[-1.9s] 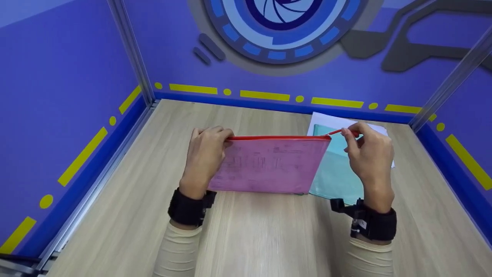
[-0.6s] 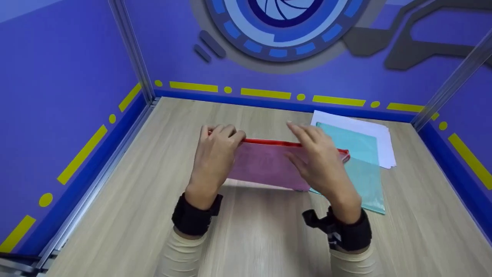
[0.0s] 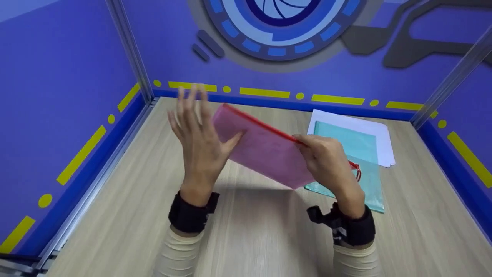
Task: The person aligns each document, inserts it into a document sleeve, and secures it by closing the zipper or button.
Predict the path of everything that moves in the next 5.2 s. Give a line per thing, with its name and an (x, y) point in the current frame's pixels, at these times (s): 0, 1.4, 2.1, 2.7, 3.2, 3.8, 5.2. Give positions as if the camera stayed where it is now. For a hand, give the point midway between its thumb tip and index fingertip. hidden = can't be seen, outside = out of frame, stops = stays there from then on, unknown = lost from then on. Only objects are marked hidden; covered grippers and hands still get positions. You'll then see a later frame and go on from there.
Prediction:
pink zipper document sleeve: (271, 150) (237, 124) (227, 144) stops
green zipper document sleeve: (345, 163) (345, 163) (345, 163) (345, 163) (345, 163) (345, 163) (328, 145)
left hand: (230, 116) (216, 129) (203, 145) (233, 136) (261, 145) (262, 145) (325, 161)
right hand: (295, 145) (271, 131) (257, 151) (267, 139) (311, 155) (318, 159) (339, 146)

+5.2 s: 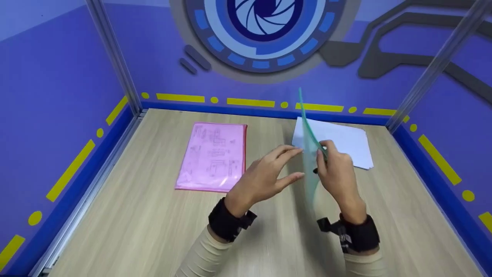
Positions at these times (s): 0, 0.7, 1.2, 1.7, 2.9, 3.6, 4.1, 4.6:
green zipper document sleeve: (310, 152) (277, 134) (270, 160) (270, 160) (276, 163) (279, 164) stops
left hand: (306, 168) (297, 159) (281, 149) (279, 148) (263, 144) (261, 143) stops
right hand: (319, 153) (298, 152) (307, 155) (308, 155) (327, 155) (331, 152) stops

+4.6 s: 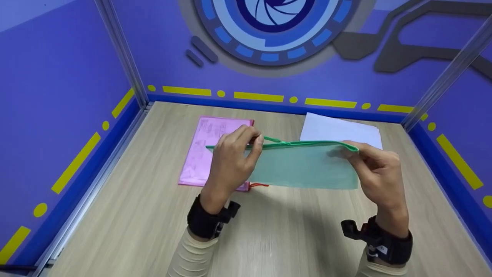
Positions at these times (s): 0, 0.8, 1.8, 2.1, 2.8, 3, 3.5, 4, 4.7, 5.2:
green zipper document sleeve: (289, 164) (294, 162) (294, 162) (294, 162) (300, 159) (300, 159) (306, 158) (313, 154) (317, 153) (321, 152)
left hand: (264, 143) (261, 140) (252, 137) (250, 136) (248, 135) (247, 135) (247, 134) (245, 134) (242, 133) (238, 131)
right hand: (346, 152) (353, 152) (351, 152) (351, 151) (358, 146) (359, 145) (367, 143) (376, 140) (380, 139) (387, 137)

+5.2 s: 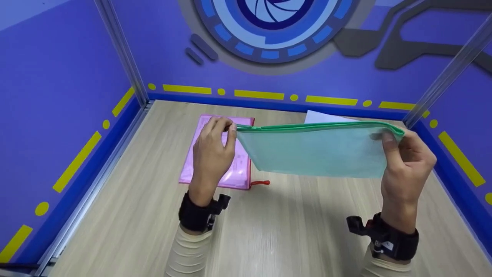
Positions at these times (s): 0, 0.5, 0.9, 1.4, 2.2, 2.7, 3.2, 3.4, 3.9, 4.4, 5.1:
green zipper document sleeve: (321, 149) (327, 149) (330, 149) (324, 163) (282, 130) (248, 174) (247, 169) (241, 168) (239, 168) stops
stack of white text pages: (343, 137) (343, 137) (343, 137) (343, 137) (343, 137) (343, 137) (343, 137) (343, 137) (339, 148) (340, 169) (342, 169)
left hand: (238, 129) (228, 129) (229, 136) (283, 165) (276, 144) (274, 164) (272, 157) (266, 156) (264, 157) (261, 156) (261, 160)
right hand: (387, 134) (395, 134) (398, 135) (371, 143) (327, 131) (269, 179) unknown

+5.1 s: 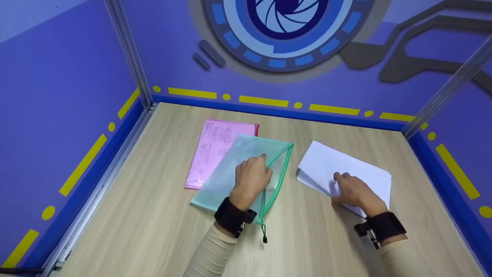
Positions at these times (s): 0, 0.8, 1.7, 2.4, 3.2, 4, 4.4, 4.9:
white technical drawing sheet: hidden hidden (332, 190) (327, 196) (345, 184) (339, 181) (323, 183) (309, 189)
stack of white text pages: (346, 179) (350, 172) (329, 194) (326, 198) stops
right hand: (336, 190) (351, 182) (355, 190) (355, 201) (370, 195) (361, 193) (346, 193) (333, 196)

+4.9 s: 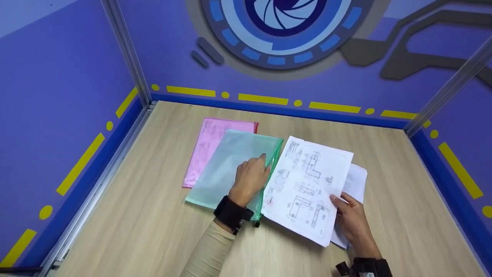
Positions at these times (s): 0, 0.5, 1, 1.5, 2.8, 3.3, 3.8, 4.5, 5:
green zipper document sleeve: (235, 173) (235, 174) (237, 177) (240, 179) (244, 181) (246, 184) (251, 183) (249, 186) (243, 181)
white technical drawing sheet: (308, 189) (303, 194) (303, 194) (302, 196) (281, 187) (268, 185) (255, 183) (249, 186) (243, 181)
left hand: (271, 163) (272, 166) (273, 172) (276, 178) (281, 172) (285, 173) (290, 173) (289, 171) (280, 166)
right hand: (332, 195) (328, 197) (326, 198) (325, 198) (309, 192) (296, 185) (284, 182) (276, 182) (291, 177)

